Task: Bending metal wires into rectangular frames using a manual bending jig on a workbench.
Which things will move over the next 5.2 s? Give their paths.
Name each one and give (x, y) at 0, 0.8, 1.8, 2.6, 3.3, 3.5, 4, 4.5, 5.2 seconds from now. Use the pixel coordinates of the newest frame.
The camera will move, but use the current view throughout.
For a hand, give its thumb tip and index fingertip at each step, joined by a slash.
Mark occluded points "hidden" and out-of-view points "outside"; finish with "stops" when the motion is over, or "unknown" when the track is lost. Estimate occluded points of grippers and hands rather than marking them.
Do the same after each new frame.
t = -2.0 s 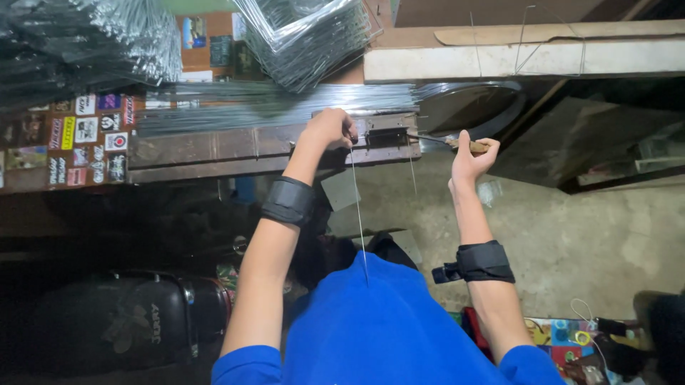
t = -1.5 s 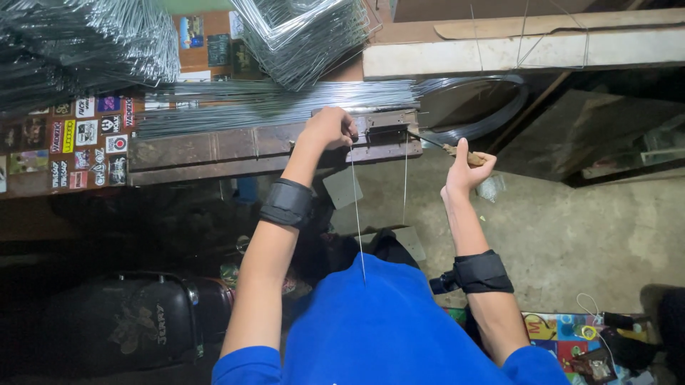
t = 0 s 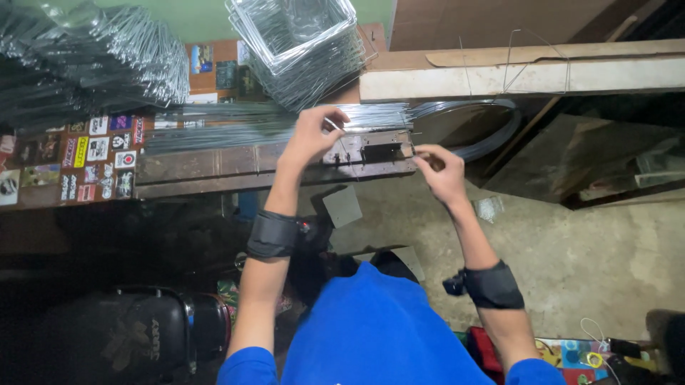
bent metal wire: (353, 139) (322, 184) (339, 198) (341, 198) (342, 197) (340, 198) (342, 201) stops
wooden-handled bending tool: (431, 160) (390, 147) (495, 97) (477, 101) (438, 84) (438, 89) (442, 105) (456, 135) (457, 159)
left hand: (341, 130)/(345, 119) (323, 156)/(318, 137) (323, 152)/(336, 148) (335, 153)/(339, 138) (333, 152)/(341, 144) (334, 153)/(341, 144) (333, 161)/(340, 149) (333, 164)/(340, 151) (331, 165)/(336, 152)
right hand: (416, 160)/(416, 150) (385, 145)/(375, 130) (474, 91)/(478, 76) (493, 51)/(487, 72) (444, 42)/(439, 60) (446, 43)/(440, 63) (455, 68)/(453, 75) (487, 109)/(484, 115) (495, 157)/(489, 162)

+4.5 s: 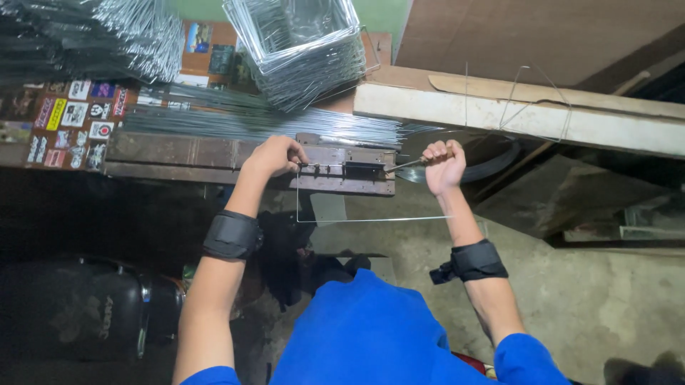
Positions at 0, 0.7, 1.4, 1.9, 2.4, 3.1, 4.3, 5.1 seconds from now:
bent metal wire: (298, 212) (298, 213) (295, 211) (297, 208) (295, 211) (302, 212) (306, 139) (303, 181)
wooden-handled bending tool: (422, 161) (420, 185) (417, 185) (426, 215) (431, 235) (400, 211) (401, 167) (413, 161)
left hand: (295, 171)/(304, 160) (293, 172)/(301, 160) (291, 163)/(298, 158) (294, 167)/(300, 157) (294, 167)/(299, 157) (288, 169)/(299, 152) (287, 144)/(296, 133) (300, 160)/(304, 149)
right hand: (453, 142)/(450, 147) (456, 189)/(449, 193) (451, 187)/(446, 191) (446, 192)/(443, 198) (429, 211)/(435, 208) (383, 205)/(384, 196) (386, 155)/(384, 149) (393, 153)/(393, 147)

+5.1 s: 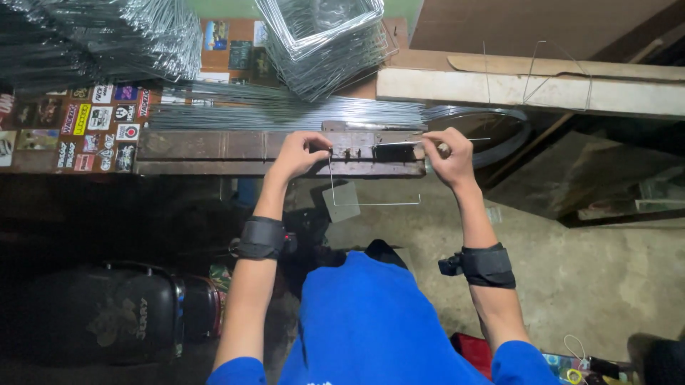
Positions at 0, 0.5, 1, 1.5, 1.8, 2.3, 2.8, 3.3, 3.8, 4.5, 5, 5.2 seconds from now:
wooden-handled bending tool: (444, 151) (457, 147) (461, 121) (420, 104) (416, 105) (413, 104) (416, 105) (437, 122) (455, 150) (457, 165) (459, 150) (458, 161)
right hand: (423, 143)/(423, 137) (434, 140)/(446, 138) (446, 111)/(448, 120) (416, 55)/(420, 72) (413, 50)/(418, 68) (406, 55)/(409, 69) (412, 55)/(414, 69) (458, 76)/(457, 87) (492, 128)/(487, 135) (495, 158)/(490, 164) (504, 128)/(493, 136) (502, 147)/(495, 154)

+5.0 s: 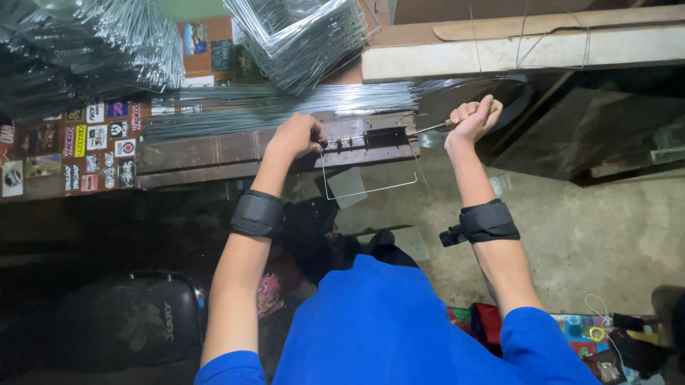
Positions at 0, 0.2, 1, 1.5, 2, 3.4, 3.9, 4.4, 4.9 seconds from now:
bent metal wire: (324, 172) (325, 175) (321, 178) (322, 177) (326, 171) (356, 178) (350, 184) stops
wooden-handled bending tool: (449, 123) (450, 134) (446, 156) (467, 169) (431, 194) (420, 133) (424, 140) (445, 101) (405, 88)
left hand: (319, 150)/(322, 139) (318, 154)/(320, 140) (316, 157)/(317, 144) (317, 155)/(320, 146) (324, 155)/(324, 137) (348, 152)/(346, 131) (344, 147)/(345, 137) stops
right hand: (493, 95)/(483, 104) (493, 114)/(487, 122) (486, 153)/(480, 158) (486, 138)/(485, 150) (409, 184)/(407, 173) (404, 124)/(404, 118) (409, 134)/(407, 123) (454, 50)/(448, 74) (398, 28)/(404, 49)

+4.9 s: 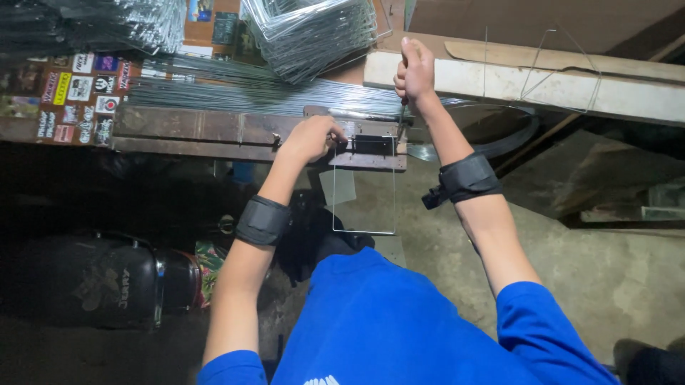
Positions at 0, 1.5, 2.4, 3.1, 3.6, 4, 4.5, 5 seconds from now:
wooden-handled bending tool: (405, 98) (440, 142) (438, 130) (440, 154) (440, 155) (444, 207) (422, 231) (414, 220)
right hand: (407, 37)/(409, 59) (485, 124)/(475, 131) (482, 100)/(472, 106) (476, 147)/(471, 153) (474, 148)/(468, 155) (415, 175)/(413, 164) (398, 208)/(394, 214) (392, 219)/(395, 220)

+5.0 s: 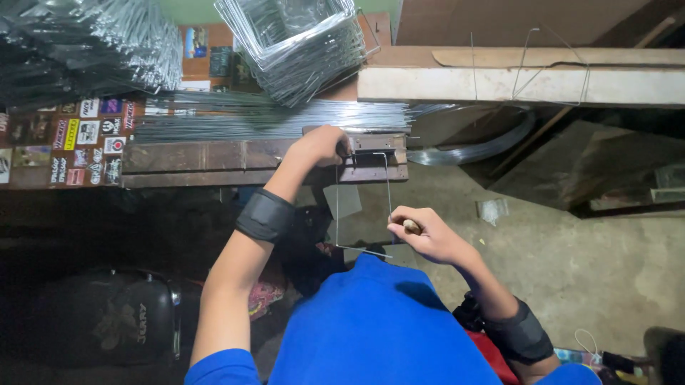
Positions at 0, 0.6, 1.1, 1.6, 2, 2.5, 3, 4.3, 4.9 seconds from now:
bent metal wire: (337, 201) (384, 147) (384, 145) (294, 8) outside outside hidden hidden hidden
wooden-handled bending tool: (414, 228) (451, 187) (442, 175) (384, 108) (343, 109) (337, 54) (352, 6) outside outside
left hand: (338, 162)/(346, 152) (354, 130)/(366, 124) (349, 117)/(352, 105) (249, 26)/(249, 15) (234, 20)/(223, 4) (241, 36)/(218, 10) (279, 56)/outside (276, 37)/outside (271, 34)/outside
right hand: (392, 228)/(395, 229) (450, 154)/(449, 165) (441, 149)/(437, 156) (362, 106)/(367, 73) (321, 105)/(322, 80) (321, 57)/(322, 32) outside outside outside

